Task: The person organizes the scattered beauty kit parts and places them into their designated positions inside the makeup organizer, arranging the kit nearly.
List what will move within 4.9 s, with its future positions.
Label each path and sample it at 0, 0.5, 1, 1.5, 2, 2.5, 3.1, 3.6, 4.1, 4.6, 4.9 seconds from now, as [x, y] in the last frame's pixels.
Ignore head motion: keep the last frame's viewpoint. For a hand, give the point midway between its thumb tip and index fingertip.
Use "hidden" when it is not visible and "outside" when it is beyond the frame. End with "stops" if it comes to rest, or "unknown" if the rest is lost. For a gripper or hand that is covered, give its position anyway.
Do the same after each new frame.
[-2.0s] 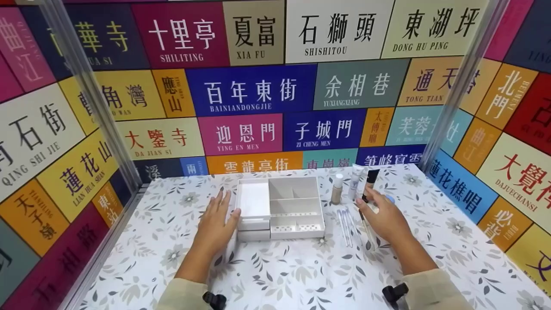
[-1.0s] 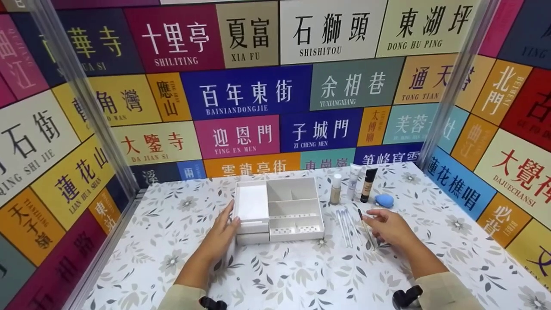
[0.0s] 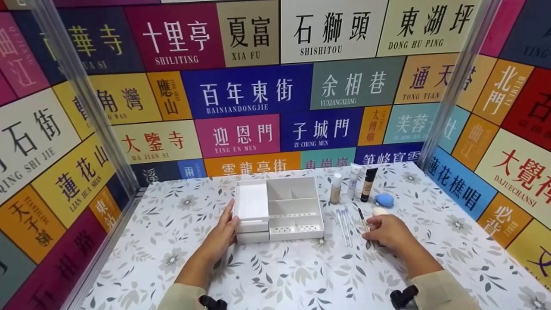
thin makeup brush with dark tip: [367, 228] [366, 226] [356, 214] [333, 203] [305, 192] [276, 187] [251, 190] [247, 193] [242, 201] stops
right hand: [369, 225] [373, 221] [361, 210] [339, 201] [308, 189] [279, 184] [256, 184] [252, 190] [253, 190] [264, 183] [280, 188]

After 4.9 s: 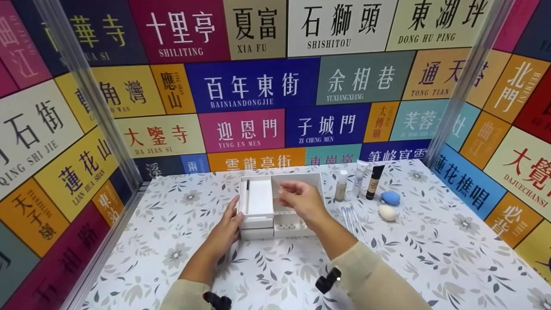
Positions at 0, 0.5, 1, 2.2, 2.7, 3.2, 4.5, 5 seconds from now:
slim white makeup brush: [356, 221] [356, 221] [356, 221] [356, 221] [356, 221] [357, 223] [353, 212] [334, 207]
right hand: [285, 185] [313, 190] [339, 188] [364, 208] [363, 218] [362, 220] [357, 205] [337, 199]

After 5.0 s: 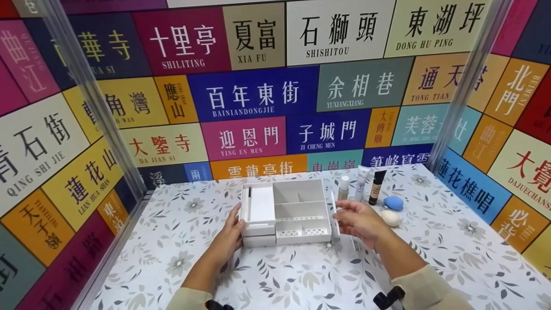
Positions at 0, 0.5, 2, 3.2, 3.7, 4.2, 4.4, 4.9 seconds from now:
slim white makeup brush: [336, 214] [306, 207] [260, 198] [251, 206] stops
right hand: [339, 205] [310, 200] [266, 195] [294, 193] [320, 197] [342, 198] [348, 198] [355, 206]

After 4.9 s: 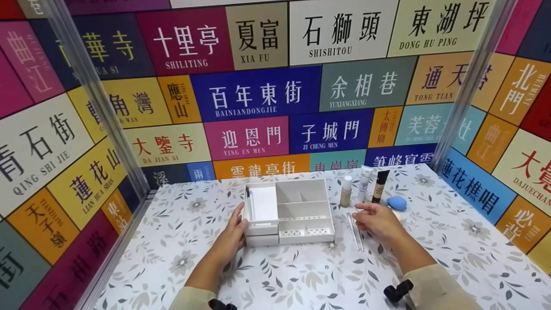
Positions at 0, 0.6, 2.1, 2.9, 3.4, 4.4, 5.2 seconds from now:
slim white makeup brush: [358, 232] [358, 232] [359, 232] [363, 230] [358, 223] [302, 210] [274, 195]
right hand: [358, 206] [361, 220] [363, 224] [366, 220] [361, 212] [305, 201] [278, 187]

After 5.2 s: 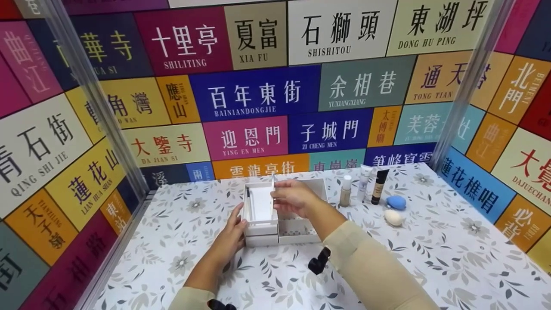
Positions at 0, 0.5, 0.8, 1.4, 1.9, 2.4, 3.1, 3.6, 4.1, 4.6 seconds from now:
right hand: [277, 187] [273, 188] [272, 189] [272, 190] [282, 190] [308, 196] [343, 199] [355, 208] [357, 217] [358, 221]

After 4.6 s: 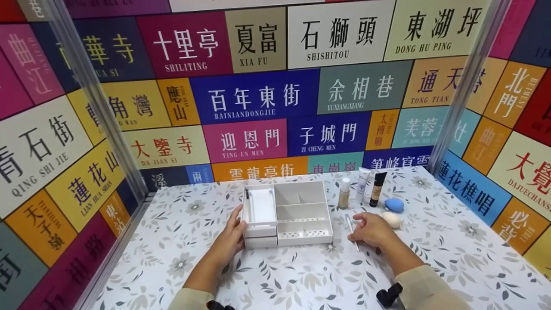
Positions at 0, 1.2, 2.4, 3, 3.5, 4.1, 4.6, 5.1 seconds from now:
slim white makeup brush: [352, 232] [350, 224] [308, 209] [278, 198] [273, 199] [274, 206] stops
right hand: [356, 223] [353, 218] [310, 200] [282, 191] [275, 192] [283, 191] [303, 195] [324, 195]

